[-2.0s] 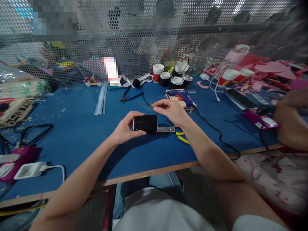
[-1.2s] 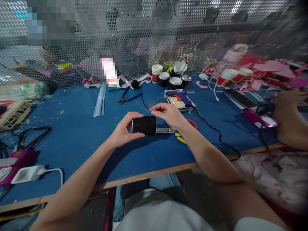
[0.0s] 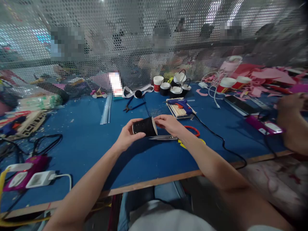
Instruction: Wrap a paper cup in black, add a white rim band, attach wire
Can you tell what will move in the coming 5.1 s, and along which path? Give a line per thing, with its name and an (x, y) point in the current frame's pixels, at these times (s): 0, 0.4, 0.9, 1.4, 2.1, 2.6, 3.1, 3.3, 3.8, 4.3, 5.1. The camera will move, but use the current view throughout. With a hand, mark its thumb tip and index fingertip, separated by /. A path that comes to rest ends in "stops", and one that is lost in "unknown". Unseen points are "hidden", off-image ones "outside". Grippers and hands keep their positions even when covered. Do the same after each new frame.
black yarn-wrapped paper cup: (145, 128) (144, 126) (141, 126) (141, 126) (143, 126) (145, 128) (144, 130) (144, 131) (143, 139) (143, 136) (140, 125)
black yarn strand: (147, 109) (146, 108) (143, 108) (143, 108) (144, 109) (145, 110) (144, 110) (144, 111) (142, 113) (145, 113) (142, 111)
left hand: (145, 134)/(142, 121) (146, 134)/(140, 120) (145, 134)/(139, 118) (146, 134)/(141, 120) (144, 133)/(144, 122) (146, 136)/(145, 122) (148, 139)/(144, 120) (148, 139)/(145, 118) (142, 131)/(146, 127) (144, 131)/(140, 120) (141, 132)/(137, 118)
right hand: (155, 121)/(153, 121) (153, 120)/(151, 123) (149, 131)/(148, 130) (149, 127)/(150, 128) (150, 125)/(153, 127) (153, 119)/(152, 126) (149, 128)/(151, 130) (150, 130)/(152, 132) (151, 137)/(153, 139) (151, 132)/(152, 134) (184, 108)/(187, 107)

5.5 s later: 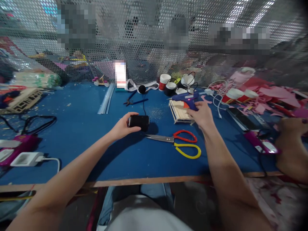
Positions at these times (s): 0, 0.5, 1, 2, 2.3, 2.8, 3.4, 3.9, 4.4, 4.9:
blue hot glue gun: (188, 101) (172, 121) (170, 125) (170, 125) (170, 124) (171, 125) (171, 125) (170, 127) (186, 106) (186, 106)
right hand: (185, 109)/(192, 104) (166, 128)/(164, 129) (167, 131)/(165, 131) (166, 128)/(165, 130) (167, 128)/(166, 131) (169, 132)/(165, 132) (167, 131)/(166, 132) (168, 132)/(167, 132) (181, 112)/(184, 111) (187, 110)/(192, 109)

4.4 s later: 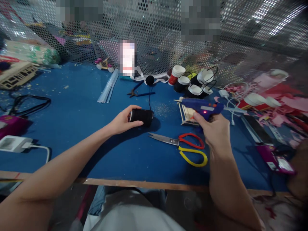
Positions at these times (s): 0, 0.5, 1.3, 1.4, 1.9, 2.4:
black yarn-wrapped paper cup: (141, 117) (143, 120) (149, 130) stops
black yarn strand: (149, 101) (149, 101) (158, 110) (157, 110) (155, 109) (156, 105)
left hand: (143, 123)/(141, 110) (144, 126)/(143, 112) (150, 138)/(149, 121) stops
right hand: (194, 113)/(197, 113) (199, 111)/(204, 111) (164, 123)/(165, 129) (165, 124)/(167, 128) (162, 122)/(165, 122) (162, 120)/(162, 115)

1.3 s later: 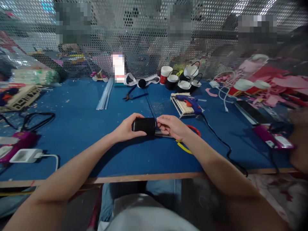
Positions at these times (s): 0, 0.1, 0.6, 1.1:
right hand: (156, 118)/(159, 123) (157, 118)/(160, 122) (155, 117)/(158, 117) (154, 115)/(154, 111)

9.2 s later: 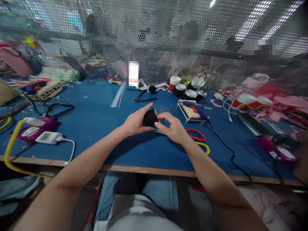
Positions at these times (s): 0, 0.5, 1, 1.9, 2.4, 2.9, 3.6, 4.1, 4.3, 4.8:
black yarn-wrapped paper cup: (150, 118) (153, 121) (151, 123) (150, 125) (150, 122) (152, 120) (143, 112) (140, 111) (140, 111) (143, 109)
scissors with red and yellow handles: (186, 136) (186, 136) (186, 136) (186, 136) (186, 136) (186, 136) (186, 136) (181, 139) (181, 140) (193, 121)
black yarn strand: (151, 101) (151, 101) (151, 101) (155, 107) (153, 105) (161, 105) (154, 103) stops
left hand: (154, 130)/(153, 104) (155, 131)/(154, 107) (153, 119)/(154, 114) (154, 125)/(156, 116) (153, 122)/(155, 113) (156, 131)/(154, 108) (146, 110)/(146, 104) (139, 101)/(144, 102) (137, 101)/(145, 101) (145, 106)/(148, 98)
right hand: (157, 124)/(157, 122) (158, 120)/(158, 123) (160, 119)/(160, 123) (166, 111)/(161, 117) (163, 114)/(158, 117) (167, 110)/(164, 120) (182, 131)/(179, 125) (186, 146)/(180, 131) (185, 148)/(181, 133) (187, 127)/(182, 121)

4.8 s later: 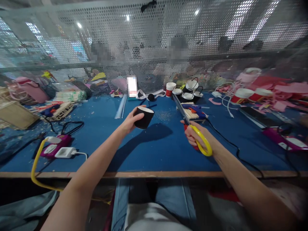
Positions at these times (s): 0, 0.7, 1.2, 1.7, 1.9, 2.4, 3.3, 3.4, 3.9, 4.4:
black yarn-wrapped paper cup: (143, 117) (138, 113) (134, 109) (144, 115) stops
scissors with red and yellow handles: (188, 122) (163, 121) (162, 125) (163, 121) stops
left hand: (144, 114)/(146, 107) (143, 119)/(137, 103) (141, 114)/(129, 100) (151, 122)/(140, 105) (152, 123)/(141, 105) (152, 122)/(141, 105) (150, 120)/(140, 106) (149, 119)/(139, 106) (150, 120)/(139, 105) (151, 121)/(139, 106)
right hand: (185, 128)/(181, 123) (160, 125)/(161, 123) (163, 128)/(160, 132) (163, 123)/(161, 129) (163, 123)/(161, 129) (163, 123)/(164, 132) (163, 124)/(161, 128) (164, 124)/(161, 127) (162, 124)/(160, 126) (161, 123)/(162, 129)

